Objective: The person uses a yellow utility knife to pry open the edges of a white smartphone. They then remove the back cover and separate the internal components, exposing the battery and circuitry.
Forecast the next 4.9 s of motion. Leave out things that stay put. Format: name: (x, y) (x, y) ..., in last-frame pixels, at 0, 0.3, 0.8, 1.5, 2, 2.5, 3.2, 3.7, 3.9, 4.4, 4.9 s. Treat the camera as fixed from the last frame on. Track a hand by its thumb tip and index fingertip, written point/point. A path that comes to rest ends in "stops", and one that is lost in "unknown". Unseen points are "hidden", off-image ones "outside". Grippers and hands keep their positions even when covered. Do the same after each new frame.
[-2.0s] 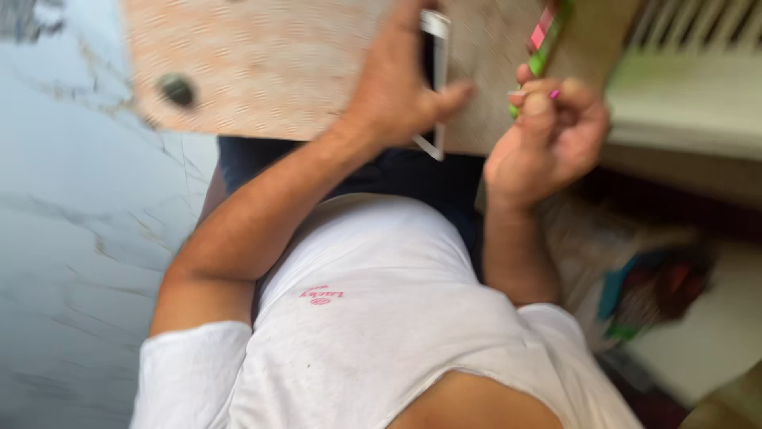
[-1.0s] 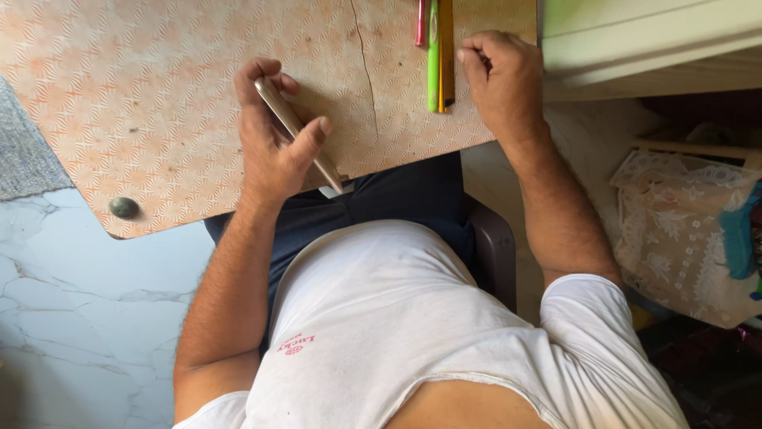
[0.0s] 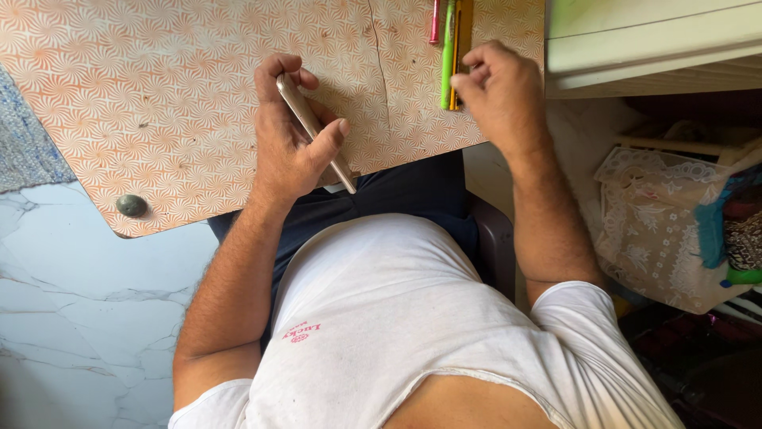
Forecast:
white smartphone: (316, 132) (318, 132) (321, 128) (318, 127) (317, 126) (317, 126) (324, 121) stops
yellow utility knife: (456, 56) (456, 56) (465, 43) (472, 29) (472, 29) (470, 26) (430, 61) (402, 57) (386, 58) (372, 78) (372, 96)
flat orange-yellow saw blade: (467, 36) (472, 36) (477, 37) (457, 49) (447, 73) (438, 59) stops
left hand: (346, 125)/(292, 64) (346, 125)/(294, 62) (346, 124)/(297, 60) (347, 121)/(295, 59) (346, 122)/(295, 59) (347, 119)/(294, 57) (350, 113)/(301, 45) (351, 111)/(300, 40) (353, 111)/(298, 37) stops
right hand: (461, 76)/(468, 63) (469, 76)/(474, 62) (446, 89)/(458, 78) (440, 84)/(454, 75) (449, 89)/(460, 73) (469, 68)/(480, 44) (434, 105)/(415, 62) (409, 106)/(392, 51) (402, 110)/(379, 68) (398, 102)/(380, 94) (395, 103)/(392, 116)

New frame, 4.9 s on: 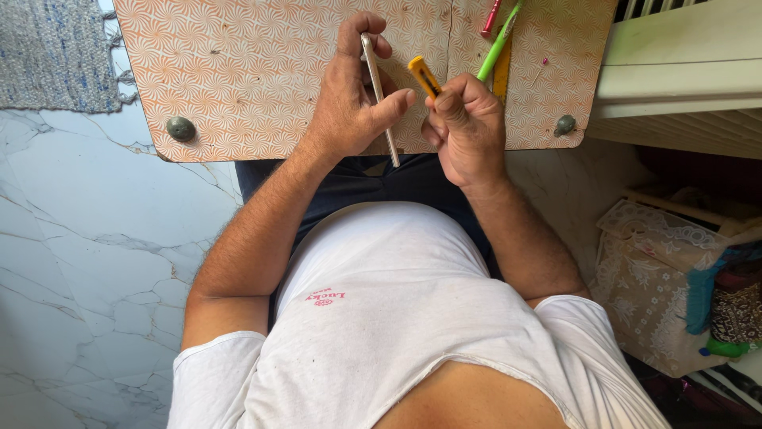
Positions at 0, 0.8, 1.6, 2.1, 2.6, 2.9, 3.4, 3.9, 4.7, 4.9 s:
yellow utility knife: (431, 86) (443, 99) (439, 106) (450, 86) (455, 103) (455, 102) (454, 101) (442, 112) stops
left hand: (413, 98)/(377, 20) (410, 101)/(378, 22) (408, 99)/(379, 20) (407, 100)/(378, 21) (407, 100)/(377, 22) (408, 101)/(378, 20) (409, 98)/(380, 17) (413, 95)/(381, 17) (426, 95)/(379, 13) (429, 99)/(372, 19)
right hand: (452, 97)/(442, 110) (449, 105)/(431, 103) (482, 85)/(432, 112) (458, 89)/(436, 98) (467, 105)/(439, 116) (468, 105)/(440, 115) (465, 102)/(439, 114) (450, 104)/(454, 62) (415, 106)/(409, 81) (417, 105)/(410, 74)

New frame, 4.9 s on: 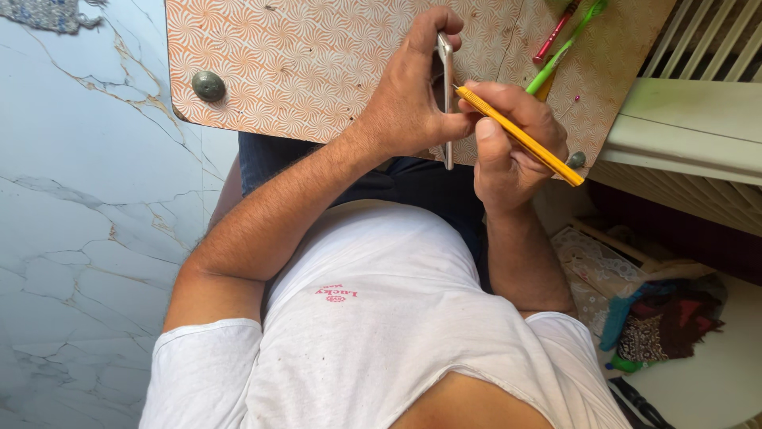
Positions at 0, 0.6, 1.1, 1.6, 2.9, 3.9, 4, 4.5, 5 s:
yellow utility knife: (519, 136) (511, 129) (503, 129) (498, 131) (513, 102) (512, 100) stops
left hand: (480, 112)/(456, 21) (472, 116)/(451, 22) (463, 116)/(446, 25) (472, 121)/(446, 22) stops
right hand: (490, 120)/(493, 88) (482, 114)/(498, 97) (470, 113)/(489, 98) (466, 113)/(484, 99) (494, 95)/(495, 82) stops

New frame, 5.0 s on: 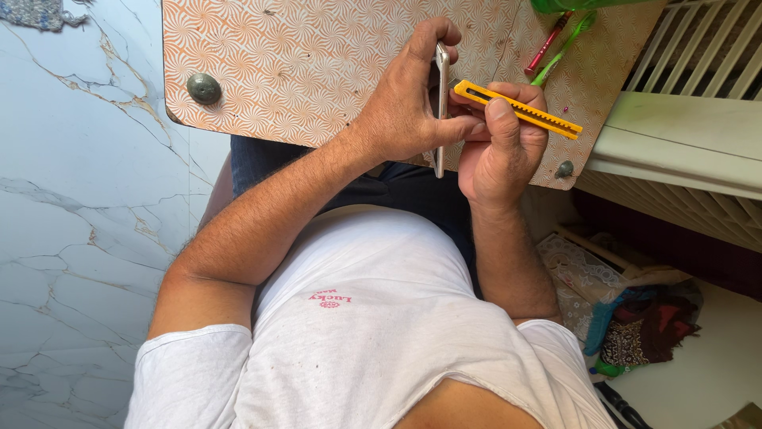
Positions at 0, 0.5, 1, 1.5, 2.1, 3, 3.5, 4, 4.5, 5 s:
white smartphone: (441, 110) (440, 108) (442, 109) (445, 111) (445, 110) (391, 196) (392, 197) (392, 195) (391, 189) (388, 173)
yellow utility knife: (517, 110) (517, 110) (517, 111) (509, 128) (510, 128) (534, 157) (536, 154) (534, 155) (538, 167) (527, 150)
left hand: (482, 129)/(460, 28) (484, 128)/(462, 23) (484, 127)/(466, 21) (483, 128)/(466, 29) (473, 119)/(462, 21) (403, 221)/(448, 167) (406, 222)/(445, 175) (402, 220)/(441, 171) (403, 213)/(436, 164) (397, 191)/(425, 152)
right hand: (500, 103)/(499, 91) (499, 103)/(498, 91) (500, 103)/(498, 90) (485, 122)/(494, 104) (488, 122)/(505, 105) (496, 177)/(506, 155) (499, 174)/(502, 156) (497, 176)/(501, 159) (493, 183)/(499, 171) (482, 163)/(490, 154)

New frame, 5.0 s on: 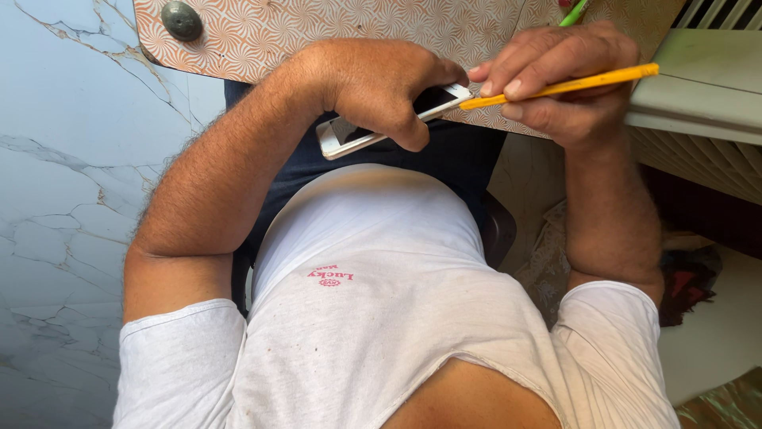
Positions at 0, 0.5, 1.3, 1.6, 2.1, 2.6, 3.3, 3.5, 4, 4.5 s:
white smartphone: (395, 122) (391, 114) (391, 100) (402, 96) (439, 83) (441, 97) (448, 98) (444, 97) (444, 45) (462, 36)
yellow utility knife: (560, 87) (548, 80) (540, 67) (607, 97) (553, 105) (521, 117) (529, 124) (525, 124) (522, 119) (618, 82)
left hand: (405, 142)/(437, 98) (399, 134)/(435, 84) (400, 128)/(452, 63) (419, 121)/(465, 48) (493, 108)/outside (471, 139)/(451, 18) (478, 143)/(448, 14) (478, 138)/(444, 15) (460, 48)/outside (473, 58)/(481, 50)
right hand: (504, 105)/(514, 94) (494, 96)/(503, 87) (494, 91)/(501, 75) (580, 107)/(579, 79) (530, 97)/(542, 61) (496, 103)/(493, 78) (498, 108)/(506, 88) (494, 104)/(499, 85) (476, 92)/(506, 92) (547, 62)/(543, 6)

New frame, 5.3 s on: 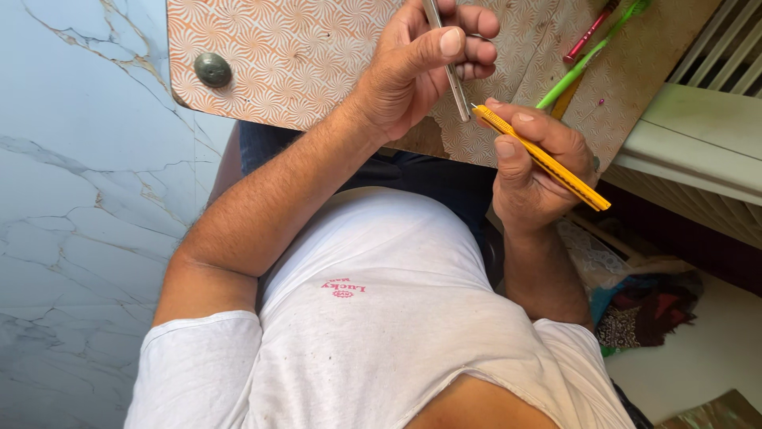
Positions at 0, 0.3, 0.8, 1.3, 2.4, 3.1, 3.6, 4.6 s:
yellow utility knife: (542, 157) (538, 157) (537, 154) (536, 156) (512, 169) (509, 168) (533, 154) (546, 110)
left hand: (448, 38)/(460, 6) (452, 42)/(464, 4) (460, 43)/(471, 1) (464, 45)/outside (476, 46)/(470, 9) (475, 45)/(467, 6) (475, 43)/(470, 2) (477, 47)/outside
right hand: (505, 138)/(522, 118) (504, 142)/(522, 122) (507, 140)/(523, 122) (507, 142)/(524, 122) (489, 140)/(506, 128) (486, 136)/(502, 129) (506, 131)/(518, 120) (528, 100)/(520, 94)

